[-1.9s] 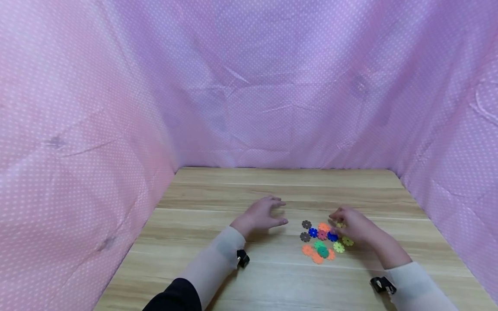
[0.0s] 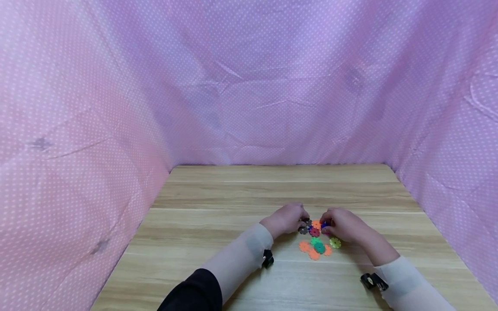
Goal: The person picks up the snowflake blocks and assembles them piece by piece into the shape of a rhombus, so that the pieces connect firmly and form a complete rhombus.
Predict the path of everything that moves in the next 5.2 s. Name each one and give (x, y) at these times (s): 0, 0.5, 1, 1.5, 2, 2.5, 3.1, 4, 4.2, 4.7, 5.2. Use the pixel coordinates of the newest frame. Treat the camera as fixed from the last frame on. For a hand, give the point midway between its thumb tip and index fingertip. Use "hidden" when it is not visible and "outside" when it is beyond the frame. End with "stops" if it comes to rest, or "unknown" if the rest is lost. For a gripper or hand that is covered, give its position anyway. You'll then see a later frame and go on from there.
brown snowflake block: (306, 220) (308, 219) (306, 218) (294, 207) (287, 199) (287, 200) (287, 201) (283, 203) stops
blue snowflake block: (324, 225) (325, 225) (323, 223) (312, 211) (300, 201) (294, 200) (293, 201) (290, 204) stops
left hand: (308, 225) (310, 226) (306, 222) (294, 209) (287, 202) (285, 202) (286, 203) (284, 206) (283, 205) stops
right hand: (321, 230) (322, 229) (323, 226) (313, 215) (301, 202) (297, 202) (295, 202) (293, 208) (295, 211) (298, 228) (300, 227)

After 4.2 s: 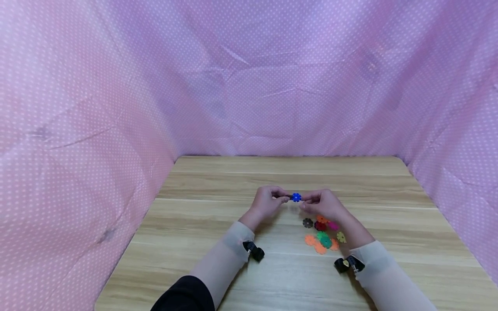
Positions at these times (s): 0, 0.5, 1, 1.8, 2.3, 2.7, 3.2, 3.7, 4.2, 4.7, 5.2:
brown snowflake block: (307, 223) (307, 222) (307, 219) (305, 202) (305, 194) (305, 196) (304, 197) (305, 199) (303, 199) stops
right hand: (301, 205) (304, 222) (306, 222) (307, 203) (307, 195) (306, 197) (305, 198) (304, 200) (304, 200) (315, 200) (321, 216)

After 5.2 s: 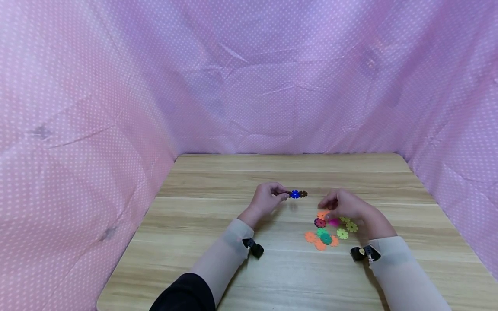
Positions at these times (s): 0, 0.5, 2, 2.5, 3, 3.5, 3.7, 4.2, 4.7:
orange snowflake block: (322, 215) (322, 212) (311, 192) (311, 194) (310, 195) (310, 195) (309, 194) (303, 198) (301, 196)
right hand: (322, 214) (323, 214) (314, 193) (312, 194) (312, 195) (311, 195) (311, 194) (306, 198) (307, 196)

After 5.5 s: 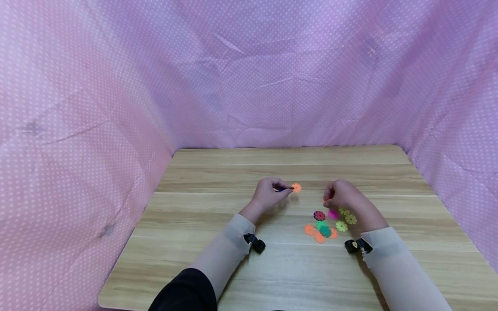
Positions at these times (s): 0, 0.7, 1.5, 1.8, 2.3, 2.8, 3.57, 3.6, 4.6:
brown snowflake block: hidden hidden hidden hidden hidden (280, 203) (287, 219) stops
blue snowflake block: (280, 189) (279, 189) hidden hidden hidden (287, 198) (289, 210) stops
brown snowflake block: (290, 187) (289, 187) (289, 187) (289, 187) (289, 189) (290, 194) (291, 203) stops
orange snowflake block: (296, 187) (296, 187) (295, 187) (294, 186) (294, 188) (295, 188) (295, 199) stops
orange snowflake block: (327, 203) (320, 194) (303, 186) (301, 186) (301, 187) (302, 186) (298, 193) stops
right hand: (325, 204) (319, 198) (303, 190) (302, 190) (301, 190) (302, 189) (299, 193) (299, 194) (319, 214)

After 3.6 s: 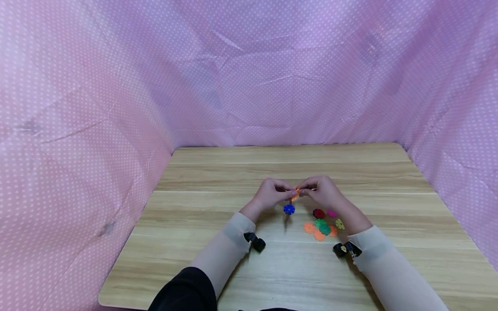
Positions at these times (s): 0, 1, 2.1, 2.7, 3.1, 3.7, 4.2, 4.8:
red snowflake block: (319, 213) (319, 214) (308, 190) (307, 188) (305, 191) (304, 194) (304, 195) (301, 191)
right hand: (298, 192) (318, 213) (309, 191) (308, 189) (305, 189) (303, 191) (303, 191) (306, 202)

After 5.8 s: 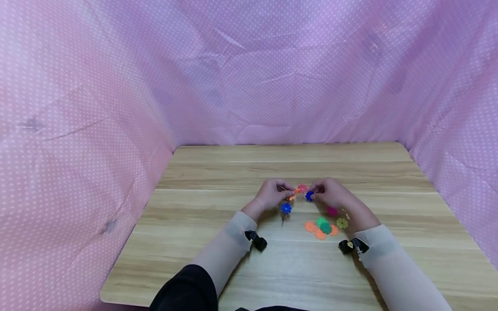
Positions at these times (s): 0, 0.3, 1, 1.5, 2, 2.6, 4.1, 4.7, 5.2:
brown snowflake block: (283, 217) (283, 216) (283, 217) (282, 217) (287, 219) (291, 231) (297, 232) (294, 233) (290, 236)
blue snowflake block: (286, 208) (286, 208) (286, 208) (285, 209) (291, 210) (290, 221) (295, 222) (293, 223) (291, 226)
brown snowflake block: (289, 201) (288, 201) (288, 202) (288, 202) (292, 203) (290, 212) (292, 213) (291, 214) (290, 217)
orange snowflake block: (292, 197) (292, 197) (292, 197) (292, 198) (295, 197) (290, 205) (289, 206) (289, 207) (289, 211)
orange snowflake block: (296, 192) (297, 191) (297, 192) (297, 192) (299, 191) (296, 199) (293, 198) (293, 200) (294, 203)
red snowflake block: (302, 188) (301, 188) (302, 189) (302, 190) (304, 188) (301, 195) (297, 194) (298, 196) (299, 199)
blue snowflake block: (310, 196) (310, 189) (310, 185) (309, 186) (310, 184) (304, 189) (299, 187) (300, 189) (301, 193)
magenta snowflake block: (332, 211) (332, 211) (332, 211) (332, 211) (332, 211) (332, 211) (322, 200) (314, 189) (311, 187)
right hand: (311, 197) (311, 190) (311, 186) (309, 186) (311, 184) (306, 189) (321, 202) (316, 189) (312, 184)

